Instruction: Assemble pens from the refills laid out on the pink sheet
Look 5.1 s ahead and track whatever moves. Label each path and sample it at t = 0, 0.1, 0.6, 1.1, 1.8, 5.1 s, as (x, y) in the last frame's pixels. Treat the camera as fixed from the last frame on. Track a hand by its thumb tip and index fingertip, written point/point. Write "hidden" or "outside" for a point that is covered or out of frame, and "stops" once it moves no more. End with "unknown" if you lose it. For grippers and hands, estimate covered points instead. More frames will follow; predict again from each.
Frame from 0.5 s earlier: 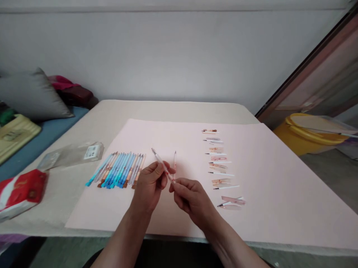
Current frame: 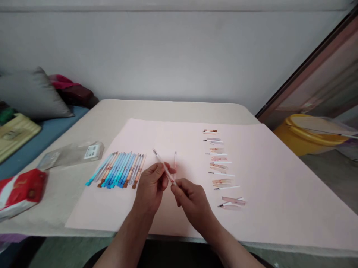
pink pen: (165, 168) (167, 167) (175, 169) (163, 180) (167, 169) (147, 165)
left hand: (163, 164)/(170, 166) (160, 161)/(170, 163) (165, 167)/(166, 167) (152, 164)/(151, 162) (169, 171)/(168, 171) (168, 174)/(170, 173)
right hand: (173, 185)/(174, 194) (178, 180)/(174, 190) (181, 177)/(177, 182) (170, 188)/(166, 192) (169, 182)/(166, 189) outside/(136, 260)

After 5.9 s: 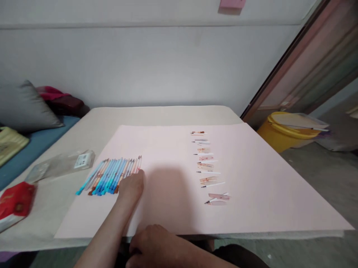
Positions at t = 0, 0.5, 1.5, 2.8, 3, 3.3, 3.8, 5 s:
pale pink pen front barrel: (216, 203) (216, 203) (216, 203) (219, 201) (217, 202) (212, 207) (199, 201) (196, 198)
left hand: (138, 178)/(140, 178) (162, 185)/(162, 176) (203, 207)/(202, 203) (218, 205)/(217, 202) (218, 208)/(217, 208) (212, 206)/(213, 209) (198, 199)/(199, 200) (195, 196)/(198, 199)
right hand: outside/(129, 262) outside (234, 200)/(228, 195) (232, 208)/(230, 207) (230, 210)/(229, 210) (226, 216)/(225, 215) (226, 202)/(221, 198) (221, 199)/(220, 197)

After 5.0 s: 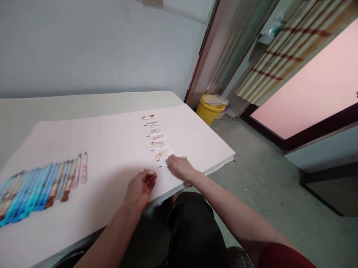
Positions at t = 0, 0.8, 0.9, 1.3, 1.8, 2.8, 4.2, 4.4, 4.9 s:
pale pink pen front barrel: (150, 172) (131, 172) (132, 172) (136, 175) (132, 174) (123, 171) (100, 160) stops
pink patterned pen rear barrel: (171, 165) (171, 165) (171, 165) (171, 165) (171, 165) (145, 176) (113, 165) (108, 170) (103, 172)
white pen refill: (165, 165) (153, 180) (152, 178) (150, 179) (146, 179) (136, 174) hidden hidden hidden
left hand: (148, 170)/(150, 171) (133, 169)/(136, 171) (134, 169)/(136, 171) (142, 174)/(145, 176) (139, 172)/(138, 175) (126, 168)/(127, 171) (105, 159)/(112, 160) (103, 159)/(110, 159) (106, 161)/(107, 161)
right hand: (170, 165)/(169, 164) (157, 184)/(157, 184) (156, 184)/(157, 184) (153, 184)/(154, 186) (160, 184)/(159, 181) (150, 178)/(152, 177) (122, 166)/(121, 167) (118, 169)/(119, 175) (115, 168)/(116, 173)

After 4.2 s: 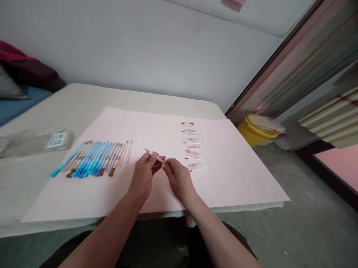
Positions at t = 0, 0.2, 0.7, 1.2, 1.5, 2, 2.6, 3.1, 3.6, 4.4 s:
left hand: (156, 153)/(159, 156) (155, 153)/(159, 155) (156, 156)/(156, 156) (156, 155)/(157, 153) (157, 155)/(157, 151) (158, 154)/(155, 147) (158, 155)/(152, 147) (158, 155)/(152, 147) (156, 153)/(151, 146) (159, 155)/(154, 148)
right hand: (166, 165)/(164, 165) (163, 166)/(162, 172) (162, 165)/(160, 170) stops

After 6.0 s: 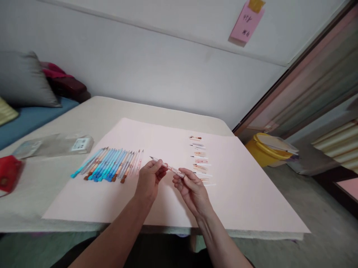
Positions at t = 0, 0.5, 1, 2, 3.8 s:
pale pink pen front barrel: (158, 162) (156, 160) (158, 161) (158, 163) (148, 156)
pink patterned pen rear barrel: (176, 172) (175, 170) (175, 172) (175, 173) (151, 166)
left hand: (162, 160)/(162, 164) (161, 159)/(160, 164) (162, 160)/(161, 165) (162, 160)/(162, 163) (158, 168)/(164, 162)
right hand: (184, 176)/(181, 170) (183, 176)/(183, 175) (182, 177)/(182, 181) (185, 177)/(184, 172) (151, 175)/(151, 177)

